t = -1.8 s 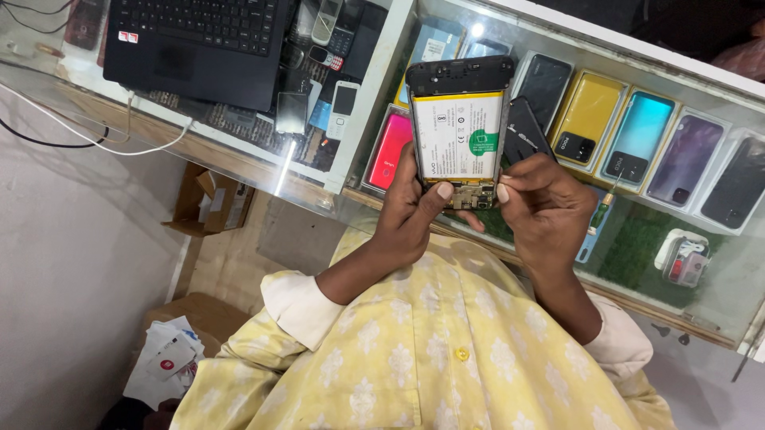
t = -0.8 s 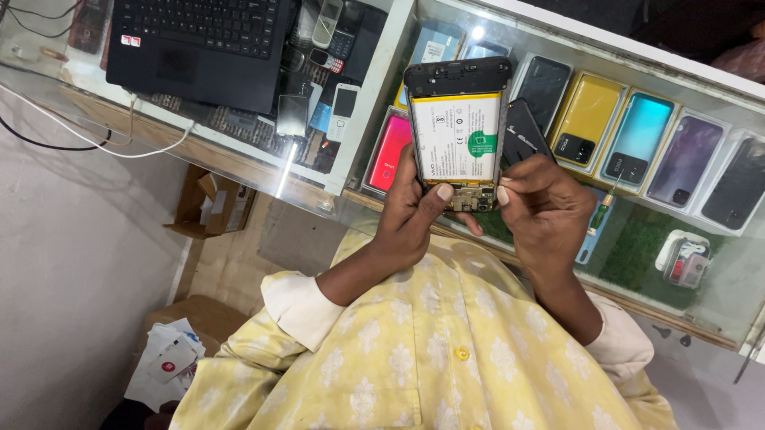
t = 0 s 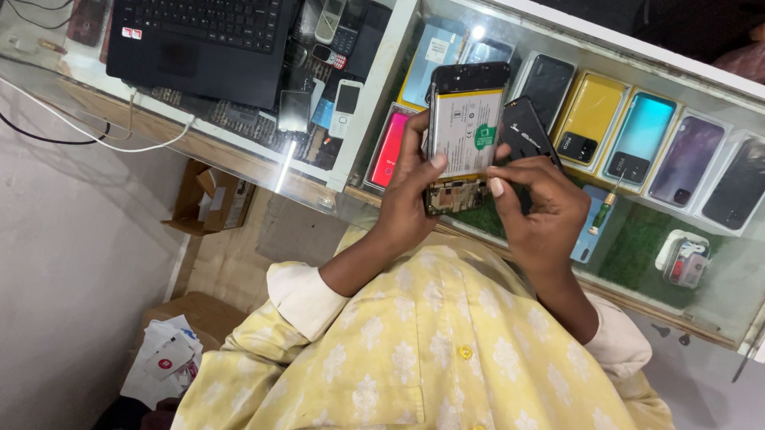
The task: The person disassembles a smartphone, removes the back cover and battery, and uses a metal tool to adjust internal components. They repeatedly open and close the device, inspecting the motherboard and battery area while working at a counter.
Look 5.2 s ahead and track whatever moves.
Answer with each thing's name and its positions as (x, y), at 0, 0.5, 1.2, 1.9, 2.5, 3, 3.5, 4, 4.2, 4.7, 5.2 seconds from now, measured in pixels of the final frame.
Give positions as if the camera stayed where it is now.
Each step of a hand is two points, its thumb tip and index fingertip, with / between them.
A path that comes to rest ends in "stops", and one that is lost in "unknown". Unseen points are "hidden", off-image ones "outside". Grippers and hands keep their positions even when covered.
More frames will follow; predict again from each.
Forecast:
opened Vivo smartphone: (464, 137) (424, 160) hidden (432, 155) (473, 188) (516, 240) (477, 250) (481, 248) (495, 246) (529, 261) (516, 266)
left hand: (443, 157)/(449, 114) (352, 133)/(442, 107) unknown
right hand: (493, 177)/(495, 169) (445, 278)/(460, 274) unknown

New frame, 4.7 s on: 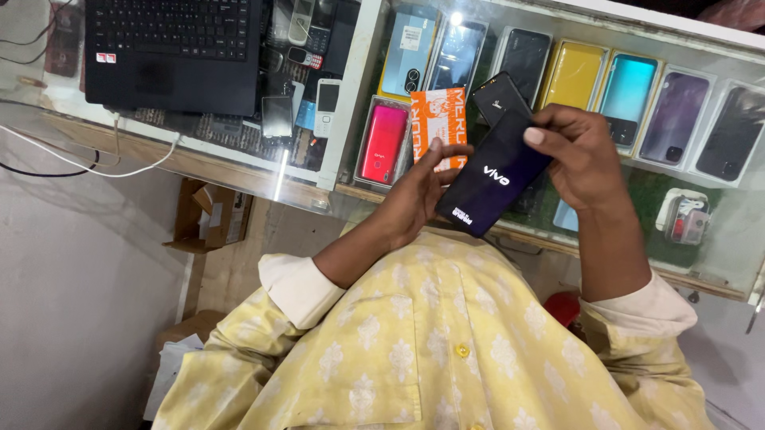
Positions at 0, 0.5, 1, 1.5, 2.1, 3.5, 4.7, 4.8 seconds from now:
opened Vivo smartphone: (494, 174) (480, 174) (470, 191) (455, 224) (446, 222) (419, 254) stops
left hand: (433, 144)/(470, 154) (497, 203)/(471, 120) (489, 225)/(473, 135) (466, 249)/(478, 170) (462, 256)/(453, 165) (403, 229)/(459, 258) (412, 232)/(472, 255) (414, 232)/(471, 253)
right hand: (532, 135)/(531, 127) (533, 115)/(506, 134) (563, 151)/(518, 131) (507, 194)/(509, 164) (501, 200)/(502, 175) (498, 221)/(496, 209) stops

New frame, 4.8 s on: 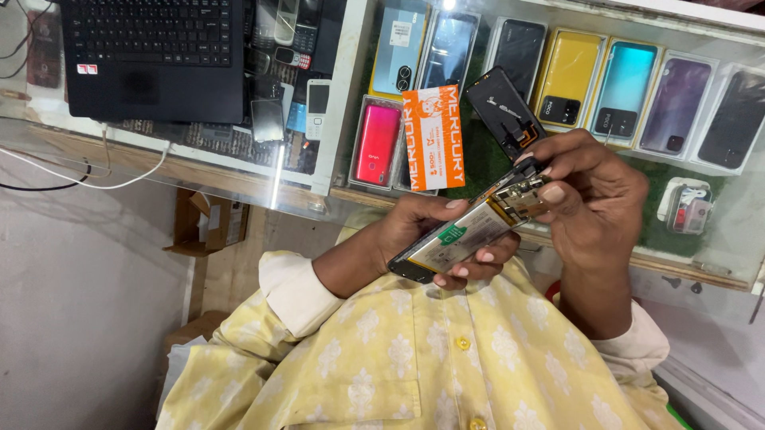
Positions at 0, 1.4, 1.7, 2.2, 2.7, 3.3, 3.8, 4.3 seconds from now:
opened Vivo smartphone: (467, 227) (476, 180) (476, 183) (463, 196) (467, 201) (470, 206) (460, 200) (459, 197)
left hand: (460, 199)/(522, 224) (502, 223)/(475, 119) (498, 218)/(473, 124) (441, 199)/(506, 161) (452, 227)/(502, 156) (467, 241)/(501, 160) (441, 231)/(491, 152) (441, 229)/(491, 147)
right hand: (549, 188)/(550, 179) (527, 176)/(504, 127) (524, 175)/(507, 125) (504, 186)/(492, 120) (492, 186)/(477, 129) (506, 161)/(481, 148) (487, 183)/(464, 136) (485, 180)/(464, 137)

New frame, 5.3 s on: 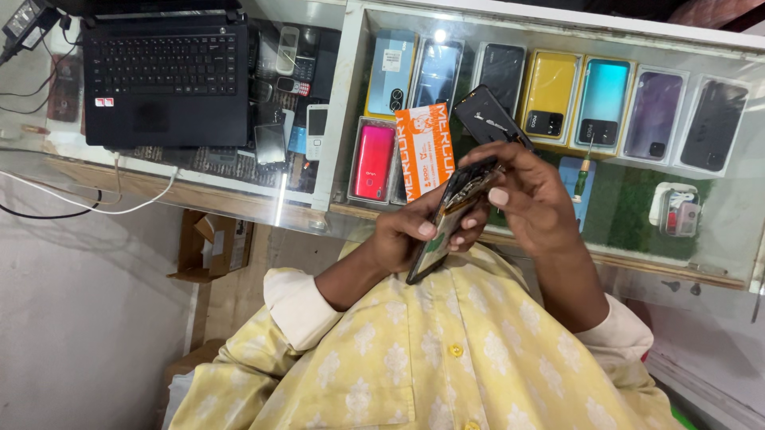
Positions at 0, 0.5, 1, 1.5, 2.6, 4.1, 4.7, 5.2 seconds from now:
opened Vivo smartphone: (454, 217) (446, 212) (460, 200) (476, 194) (474, 202) (451, 228) (438, 216) (407, 197)
left hand: (428, 232)/(491, 188) (418, 211)/(488, 186) (468, 211)/(489, 183) (487, 208)/(499, 195) (466, 187)/(503, 186) (468, 269)/(468, 183) (455, 249)/(454, 167) (436, 200)/(410, 146)
right hand: (496, 192)/(481, 156) (491, 183)/(493, 157) (516, 177)/(512, 162) (531, 183)/(526, 175) (536, 191)/(528, 187) (495, 239)/(481, 206) (492, 239)/(506, 176) (501, 228)/(506, 212)

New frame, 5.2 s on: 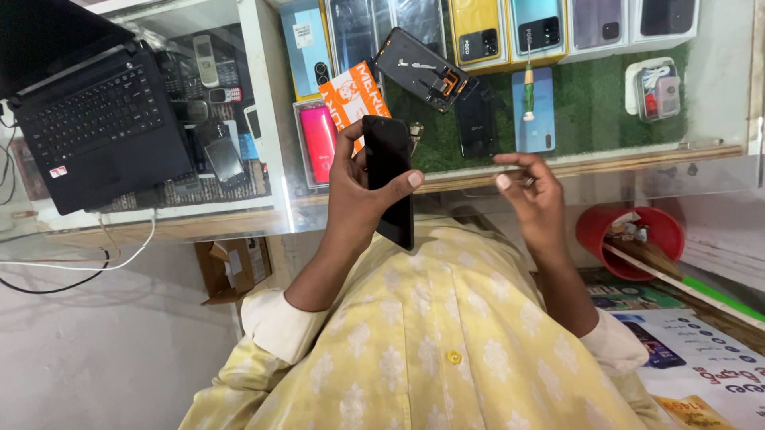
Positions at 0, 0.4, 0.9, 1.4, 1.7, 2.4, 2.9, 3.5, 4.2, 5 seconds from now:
opened Vivo smartphone: (390, 179) (386, 172) (404, 153) (486, 161) (542, 207) (625, 396) outside outside outside outside
left hand: (417, 175)/(378, 126) (413, 165)/(374, 120) (433, 151)/(400, 100) (518, 175)/(489, 102) (566, 231)/(567, 150) (611, 426)/(693, 382) outside outside outside outside
right hand: (499, 178)/(501, 159) (496, 226)/(480, 190) outside unknown

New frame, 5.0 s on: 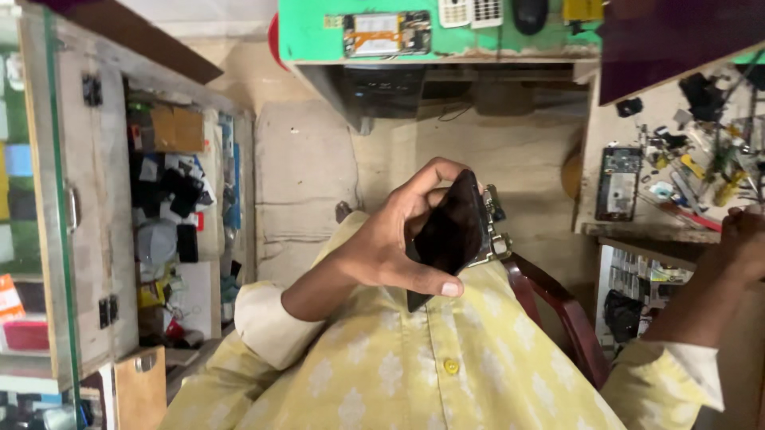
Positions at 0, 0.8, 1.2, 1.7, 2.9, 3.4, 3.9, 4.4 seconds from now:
opened Vivo smartphone: (451, 235) (338, 245) (327, 239) (319, 236) (313, 234) (314, 233) stops
metal tweezers: hidden (478, 246) (427, 225) (417, 198) (423, 209) (423, 207) stops
left hand: (456, 290)/(473, 192) (332, 308)/(361, 207) (323, 298)/(349, 199) (334, 297)/(348, 197) (330, 297)/(337, 199) (333, 294)/(336, 198) (333, 292)/(339, 197) (336, 292)/(343, 198)
right hand: (742, 189)/(760, 178) (443, 254)/(453, 235) (364, 251)/(372, 228) (359, 254)/(359, 226) (359, 259)/(354, 230) (360, 255)/(354, 226) (362, 250)/(358, 225) (362, 253)/(362, 227)

